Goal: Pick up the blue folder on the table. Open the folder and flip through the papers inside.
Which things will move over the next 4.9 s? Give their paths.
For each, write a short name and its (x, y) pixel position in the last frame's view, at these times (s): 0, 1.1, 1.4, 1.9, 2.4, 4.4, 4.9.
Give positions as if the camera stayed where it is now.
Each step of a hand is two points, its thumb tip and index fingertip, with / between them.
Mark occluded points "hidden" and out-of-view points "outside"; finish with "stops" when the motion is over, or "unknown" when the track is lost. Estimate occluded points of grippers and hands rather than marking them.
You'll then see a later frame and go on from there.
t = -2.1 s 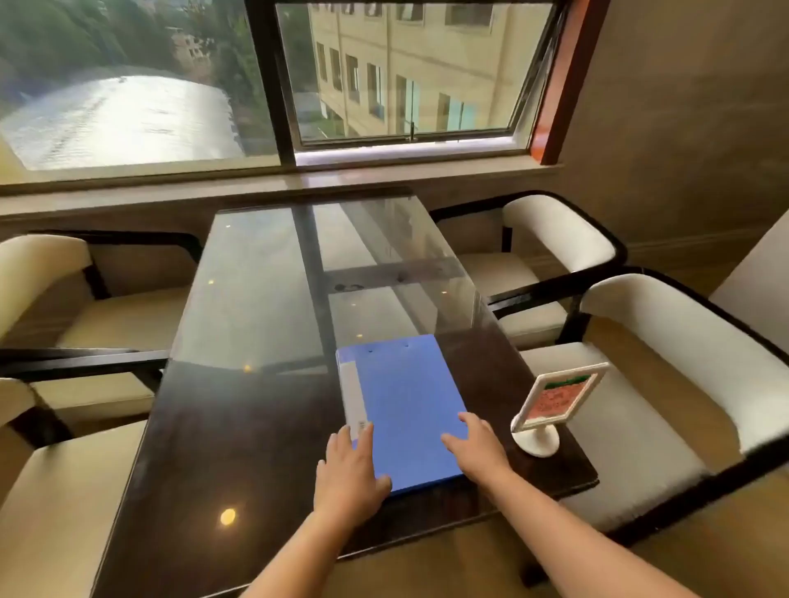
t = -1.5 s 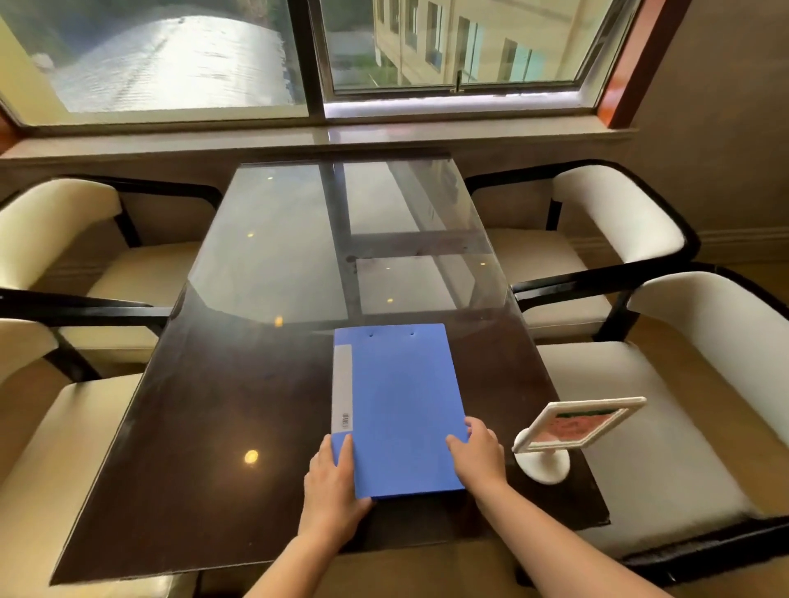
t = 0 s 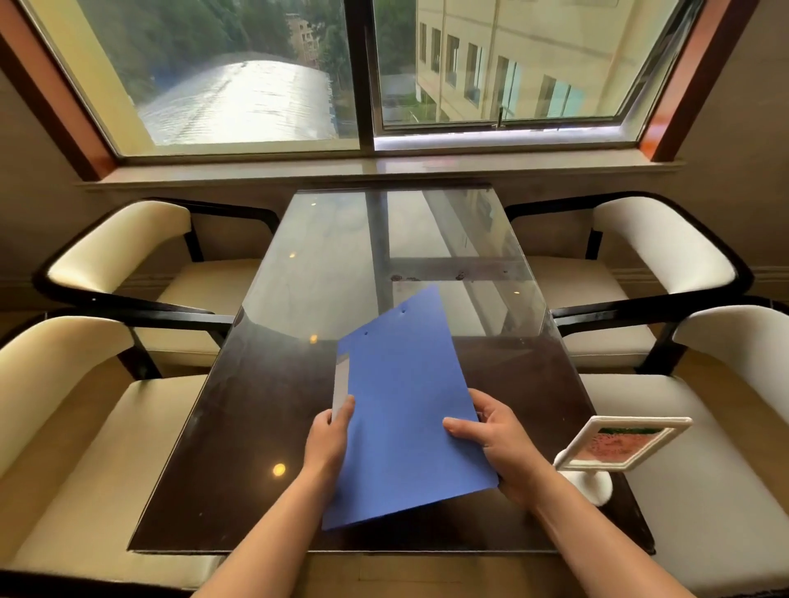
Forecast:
blue folder: (404, 413) (414, 404) (410, 428) (412, 444) (433, 419) (336, 370) (360, 349)
sheaf of drink menu papers: hidden hidden hidden hidden hidden (451, 368) (466, 348)
left hand: (351, 398)/(357, 418) (374, 377)/(345, 364) (373, 328)/(353, 303) (366, 330)/(359, 326) (358, 301)/(363, 318) unknown
right hand: (445, 425)/(439, 401) (447, 387)/(444, 377) (448, 399)/(444, 390) (458, 400)/(445, 405) (481, 353)/(437, 378) (501, 370)/(493, 346) (515, 353)/(505, 334)

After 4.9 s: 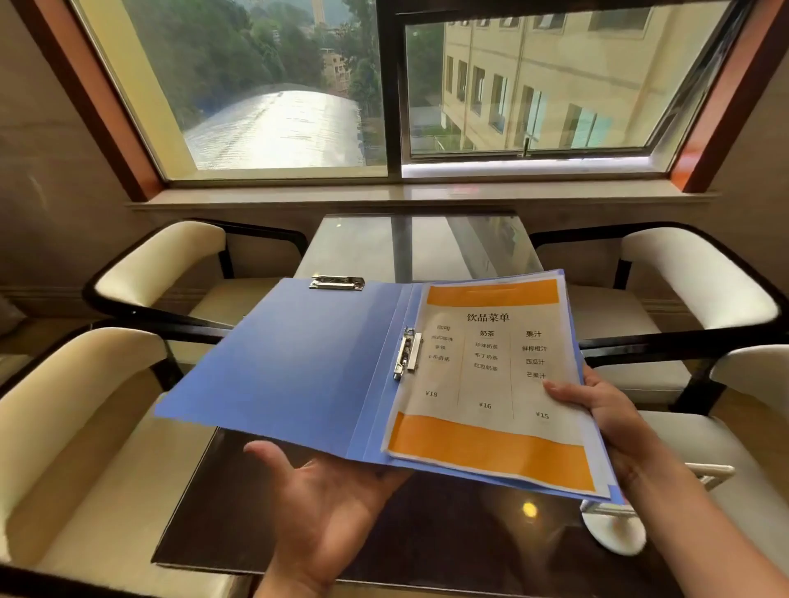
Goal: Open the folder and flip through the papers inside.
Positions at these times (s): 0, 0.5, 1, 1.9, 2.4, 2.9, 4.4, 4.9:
blue folder: (388, 376) (386, 371) (335, 360) (352, 358) (359, 374) (364, 401) (388, 425) (396, 416)
sheaf of drink menu papers: (493, 380) (478, 367) (437, 352) (442, 349) (449, 342) (435, 382) (414, 399) (411, 391)
left hand: (294, 412)/(377, 388) (392, 438)/(423, 432) (355, 436)/(376, 428) (364, 426)/(390, 421) (368, 423)/(402, 415) (383, 439)/(412, 435) (416, 481)/(428, 447) (384, 435)/(415, 419)
right hand: (543, 387)/(532, 367) (533, 372)/(523, 347) (521, 371)/(527, 329) (513, 371)/(510, 376) (516, 335)/(497, 335) (423, 321)/(402, 321) (390, 447)/(389, 441) (411, 463)/(400, 428)

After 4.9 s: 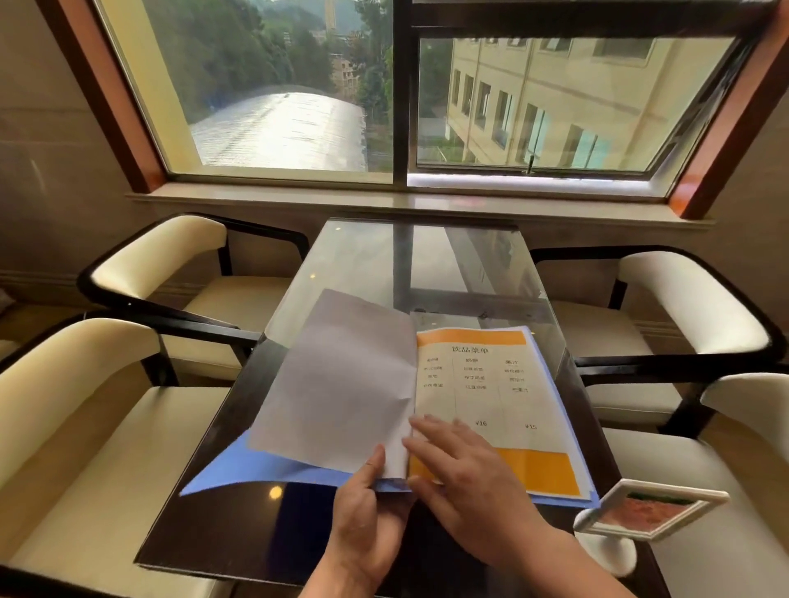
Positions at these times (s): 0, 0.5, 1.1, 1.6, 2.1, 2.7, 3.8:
blue folder: (397, 425) (370, 387) (371, 391) (379, 393) (392, 401) (393, 409) (381, 382)
sheaf of drink menu papers: (414, 401) (395, 371) (395, 372) (411, 373) (416, 381) (422, 400) (409, 374)
left hand: (384, 444)/(415, 429) (366, 418)/(396, 408) (368, 420)/(401, 410) (380, 425)/(416, 419) (382, 435)/(426, 435) (405, 463)/(423, 426) (367, 409)/(413, 398)
right hand: (411, 474)/(401, 438) (463, 484)/(479, 418) (462, 453)/(489, 384) (447, 421)/(471, 349) (432, 381)/(465, 322) (376, 430)/(378, 393) (462, 460)/(478, 402)

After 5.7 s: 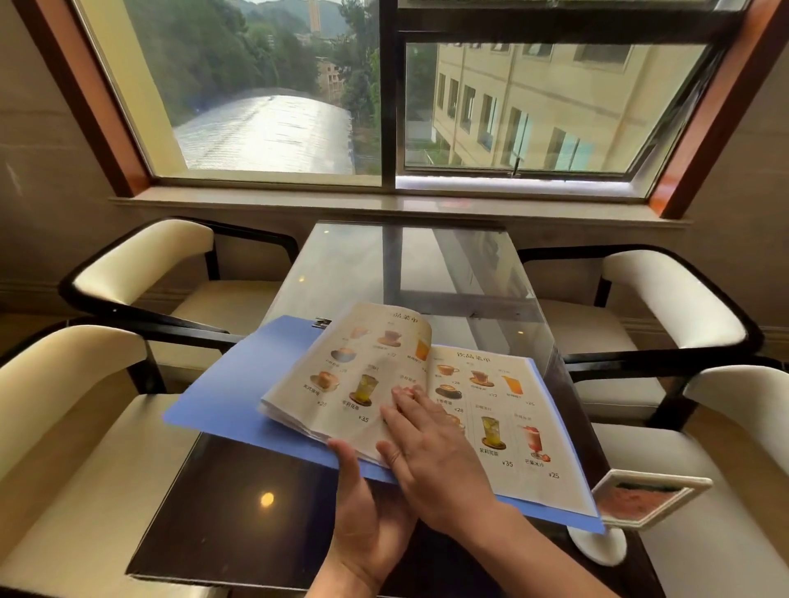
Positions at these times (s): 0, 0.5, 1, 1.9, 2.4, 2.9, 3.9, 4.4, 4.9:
blue folder: hidden hidden (373, 394) (356, 400) (350, 420) (367, 419) (375, 427) stops
sheaf of drink menu papers: (424, 404) (412, 394) (396, 385) (379, 387) (369, 406) (389, 416) (395, 424) stops
right hand: (380, 435)/(384, 391) (380, 439)/(386, 388) (445, 465)/(453, 404) (468, 438)/(496, 408) (458, 413)/(475, 405) (465, 416)/(481, 415) (485, 453)/(492, 437) (482, 458)/(492, 440) (482, 454)/(489, 448)

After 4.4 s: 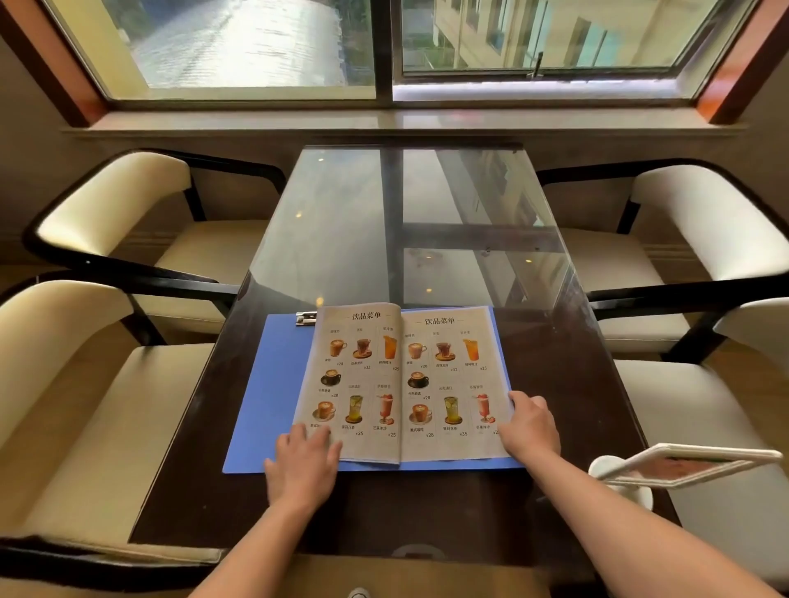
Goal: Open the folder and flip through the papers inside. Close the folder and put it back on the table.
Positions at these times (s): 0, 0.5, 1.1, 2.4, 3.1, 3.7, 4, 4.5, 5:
blue folder: (380, 390) (377, 388) (376, 388) (445, 383) (449, 386) (447, 382) (452, 380) (452, 380) (461, 394)
sheaf of drink menu papers: (401, 385) (400, 383) (400, 383) (450, 380) hidden hidden hidden hidden hidden
left hand: (338, 438)/(329, 429) (309, 437)/(261, 433) (288, 427)/(229, 437) (381, 352)/(392, 333) (466, 429)/(459, 404) (398, 424)/(381, 413) (400, 435)/(390, 410) (410, 434)/(402, 401) (413, 461)/(411, 422)
right hand: (497, 415)/(508, 394) (497, 410)/(505, 403) (512, 407)/(503, 410) (555, 389)/(526, 405) (540, 396)/(518, 406) (517, 383)/(497, 396) (518, 397)/(507, 419) (513, 404)/(514, 401) (527, 419)/(527, 415)

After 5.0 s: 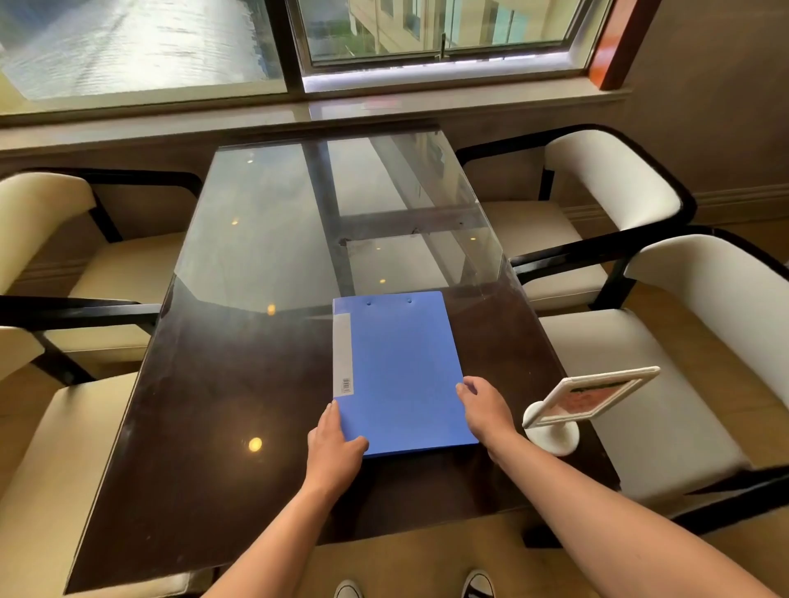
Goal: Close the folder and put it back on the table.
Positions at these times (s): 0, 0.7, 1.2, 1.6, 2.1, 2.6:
blue folder: (398, 370) (406, 385) (407, 386) (409, 386) stops
left hand: (359, 443)/(354, 407) (364, 466)/(365, 431) (363, 465)/(362, 422) (363, 464)/(362, 426) (360, 471)/(357, 435) (367, 482)/(373, 437)
right hand: (462, 382)/(464, 379) (473, 393)/(474, 391) (476, 413)/(476, 400) (489, 428)/(485, 411) (502, 454)/(500, 431) (503, 460)/(499, 439)

